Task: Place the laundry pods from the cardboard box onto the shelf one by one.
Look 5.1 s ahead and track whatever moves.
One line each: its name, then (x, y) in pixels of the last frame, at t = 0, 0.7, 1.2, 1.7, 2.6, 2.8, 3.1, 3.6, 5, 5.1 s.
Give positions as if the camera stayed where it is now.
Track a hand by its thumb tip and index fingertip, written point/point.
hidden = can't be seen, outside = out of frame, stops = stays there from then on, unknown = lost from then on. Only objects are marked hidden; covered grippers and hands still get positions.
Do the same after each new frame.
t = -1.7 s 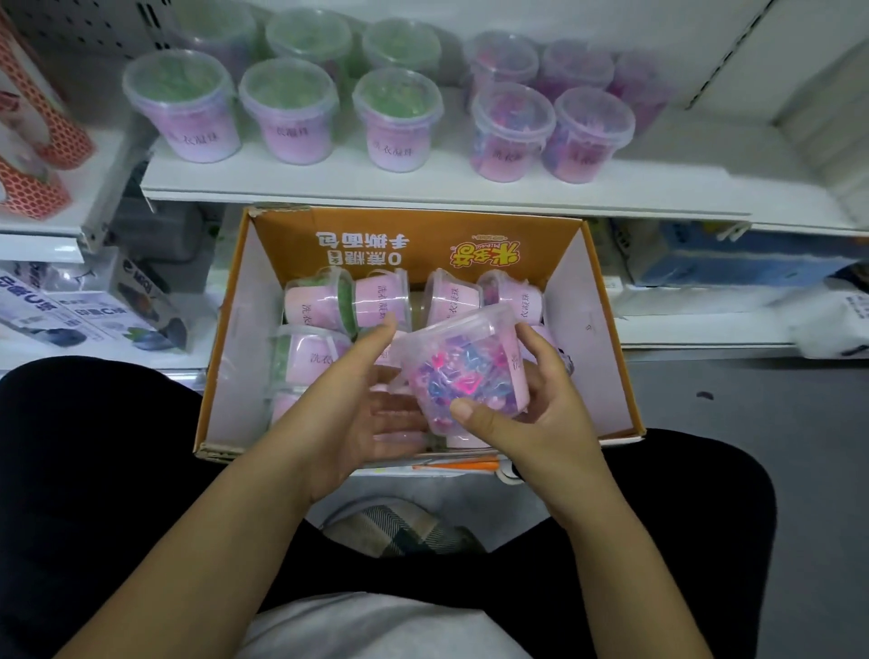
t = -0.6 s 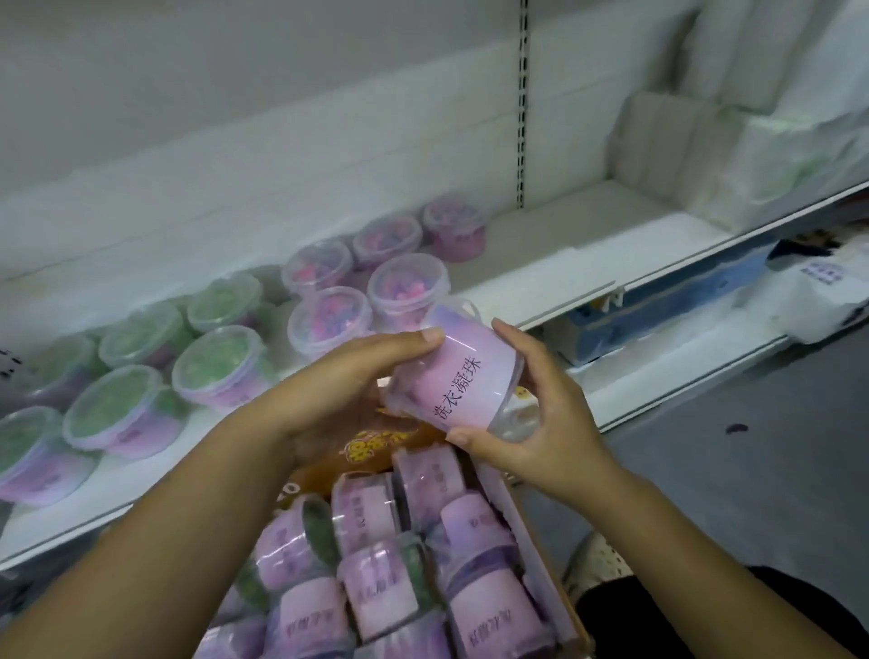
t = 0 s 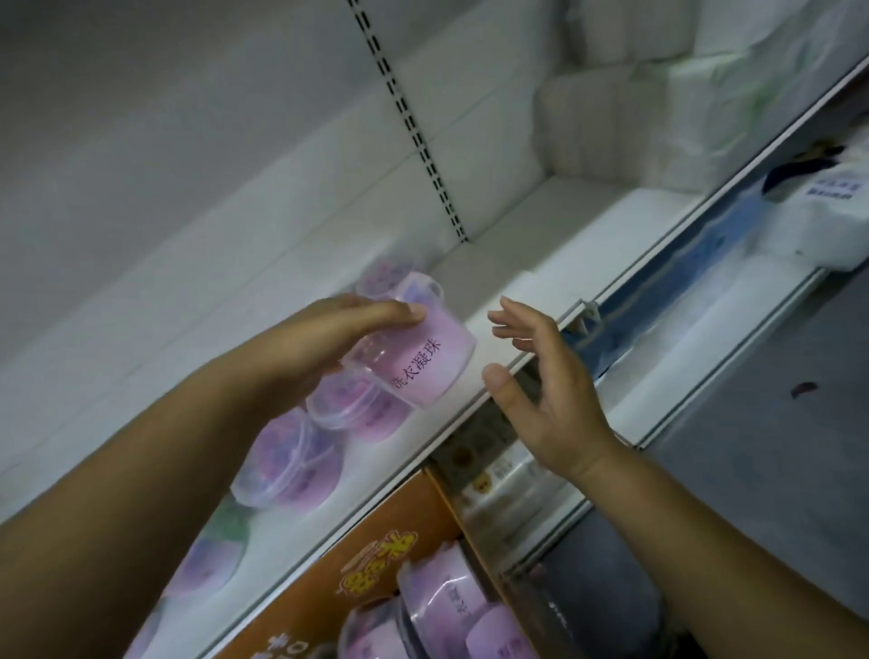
tub of pink and blue laundry pods: (414, 349) (436, 316) (435, 327) (439, 329) (427, 336) stops
left hand: (429, 323)/(419, 331) (465, 318)/(406, 270) (472, 334)/(408, 282) (473, 337)/(413, 289) (360, 612)/(340, 568) outside outside outside outside outside
right hand: (489, 361)/(501, 306) (492, 378)/(512, 337) (491, 385)/(512, 336) (488, 380)/(510, 338) (400, 656)/(414, 595) outside outside outside outside outside

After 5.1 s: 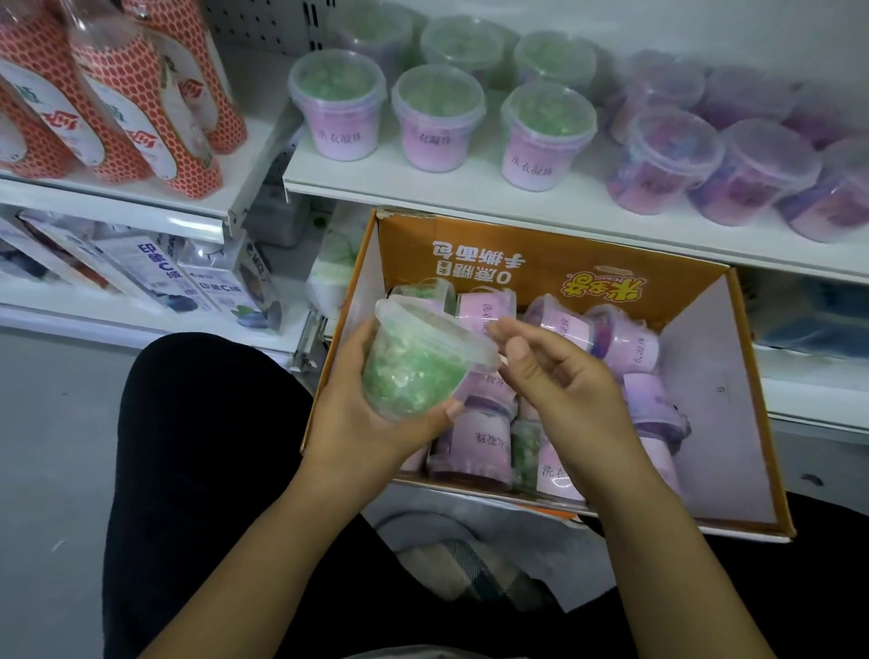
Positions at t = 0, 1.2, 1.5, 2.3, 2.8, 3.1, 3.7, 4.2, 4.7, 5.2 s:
tub of green laundry pods: (424, 360) (427, 197) (395, 149) outside outside outside outside outside stops
left hand: (465, 407)/(396, 314) (395, 177)/(405, 163) (335, 127)/(352, 109) (309, 106)/(295, 146) (317, 101)/(302, 154) (312, 95)/(297, 149) (309, 97)/(301, 151) (333, 179)/(315, 200) (368, 325)/(346, 345) (350, 368)/(355, 380)
right hand: (510, 347)/(497, 320) (444, 106)/(445, 140) (346, 45)/(405, 53) outside outside outside outside (390, 103)/(440, 60) (432, 341)/(453, 308) (396, 425)/(411, 417)

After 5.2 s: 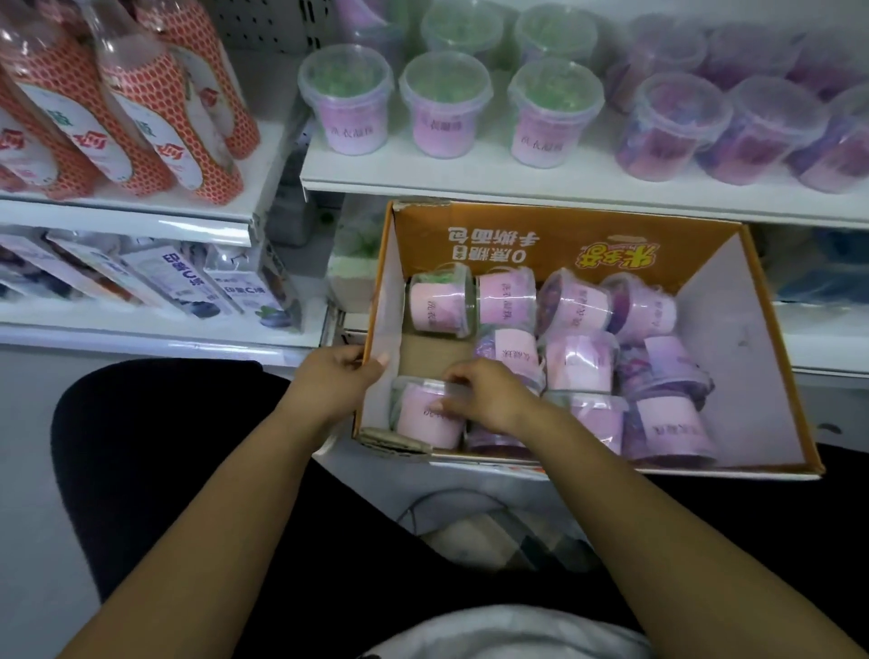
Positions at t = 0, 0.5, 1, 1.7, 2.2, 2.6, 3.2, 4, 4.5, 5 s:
tub of green laundry pods: (428, 413) (455, 358) (468, 292) (397, 143) (357, 19) (330, 23) (332, 32) (330, 30) (339, 27) (339, 27)
left hand: (387, 354)/(393, 365) (395, 316)/(379, 306) (434, 301)/(431, 302) (347, 147)/(350, 112) (279, 82)/(290, 118) (282, 88)/(294, 151) (308, 92)/(306, 147) (311, 88)/(308, 142) (373, 153)/(348, 200) (419, 294)/(388, 287)
right hand: (433, 404)/(445, 396) (490, 335)/(488, 337) (505, 262)/(506, 249) (398, 105)/(415, 43) outside outside (287, 20)/outside (269, 10)/outside (394, 113)/(416, 107) (513, 316)/(521, 329)

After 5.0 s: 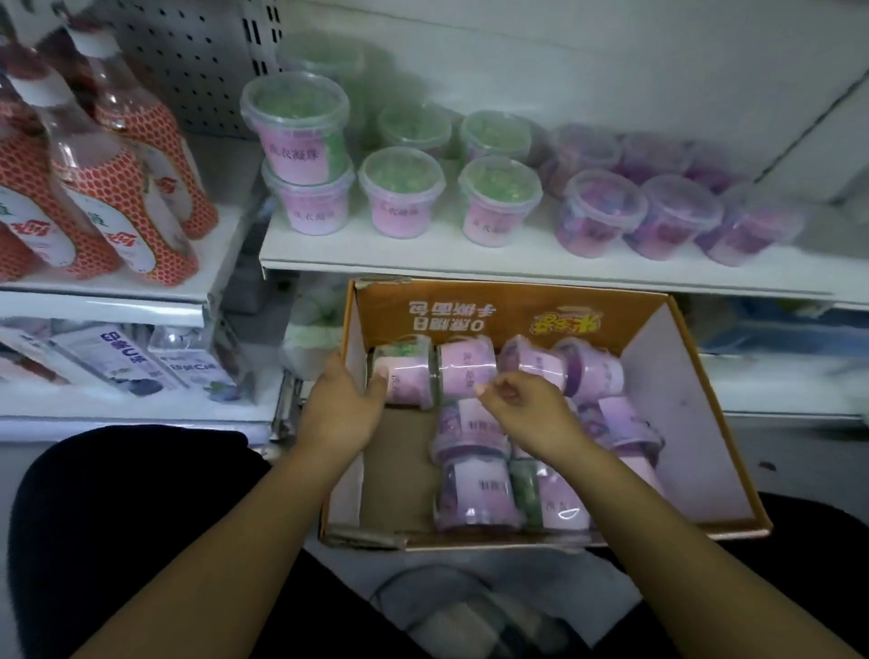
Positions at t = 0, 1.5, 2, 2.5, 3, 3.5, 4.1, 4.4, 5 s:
tub of pink and blue laundry pods: (477, 492) (471, 478) (497, 433) (496, 412) (531, 390) (590, 254) (633, 140) (635, 121) (617, 114)
left hand: (382, 369)/(350, 362) (375, 451)/(337, 420) (522, 466)/(442, 391) (536, 413)/(483, 385) (559, 376)/(519, 366) (681, 233)/(587, 211) (705, 128)/(639, 83) (687, 126)/(645, 60) (658, 131)/(619, 72)
right hand: (475, 387)/(483, 399) (482, 519)/(499, 449) (559, 422)/(549, 426) (599, 426)/(559, 413) (576, 442)/(599, 377) (657, 317)/(654, 250) (627, 293)/(633, 266) (634, 280)/(631, 267) (628, 290)/(622, 268)

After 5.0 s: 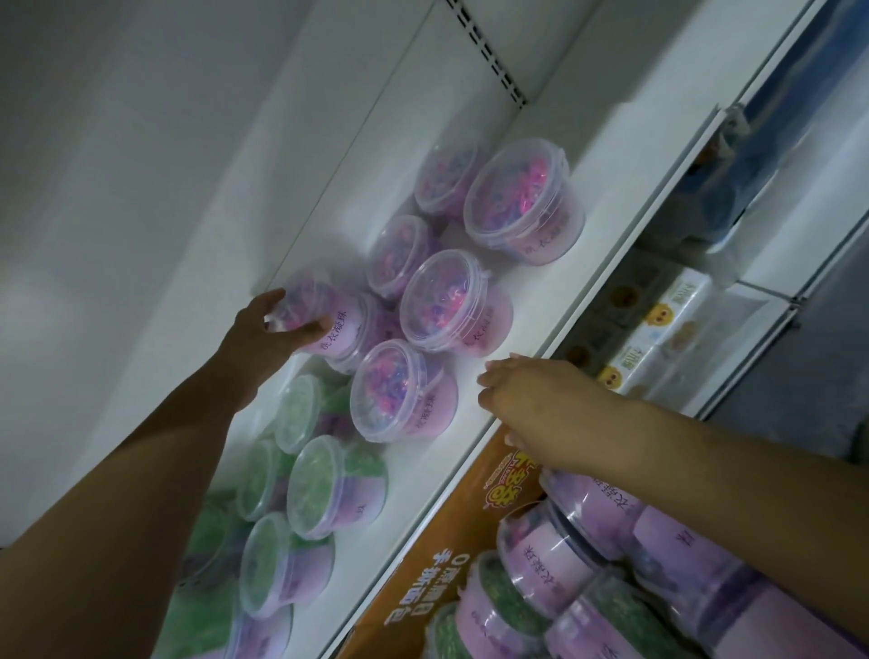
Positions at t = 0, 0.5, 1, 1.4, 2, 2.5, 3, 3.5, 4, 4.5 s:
left hand: (334, 317)/(287, 286) (328, 329)/(297, 293) (354, 428)/(304, 407) outside outside outside outside outside outside outside
right hand: (508, 420)/(483, 398) (500, 424)/(479, 397) (515, 507)/(487, 469) outside outside outside outside outside outside outside

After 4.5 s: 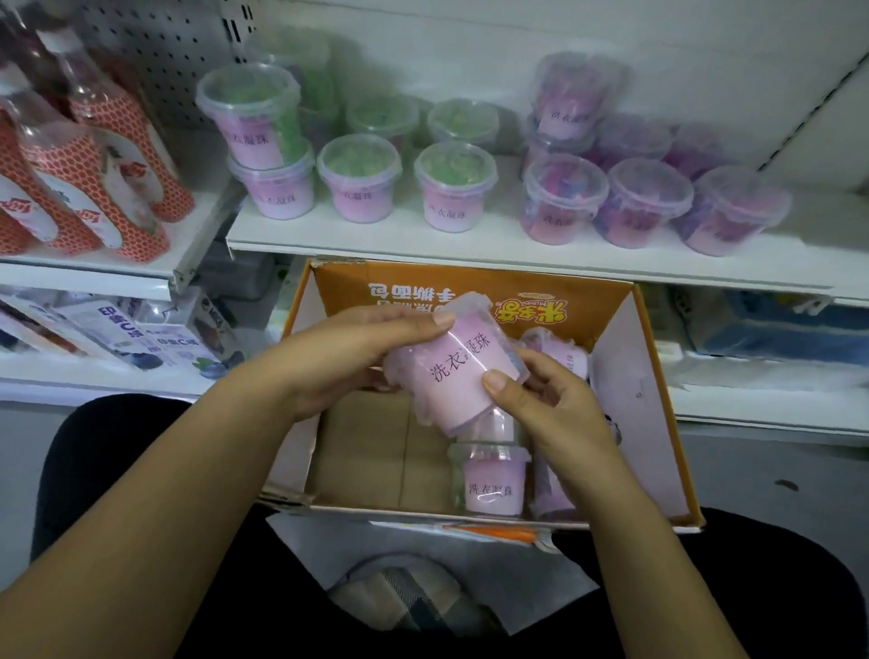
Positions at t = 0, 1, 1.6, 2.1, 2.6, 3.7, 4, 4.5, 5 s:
tub of pink and blue laundry pods: (459, 364) (641, 186) (695, 103) (668, 106) (671, 98) (648, 115) stops
left hand: (455, 322)/(452, 337) (707, 148)/(642, 157) (752, 82)/(709, 24) (708, 100)/(683, 36) (696, 108)/(686, 29) (609, 184)/(600, 161) (471, 318)/(455, 301) (414, 433)/(392, 435) (411, 434)/(391, 439)
right hand: (487, 380)/(490, 350) (649, 284)/(651, 274) (673, 256)/(655, 272) (667, 248)/(661, 241) (668, 249)/(664, 236) (625, 294)/(622, 272) (546, 365)/(539, 337) (479, 459)/(498, 428) (466, 483)/(498, 451)

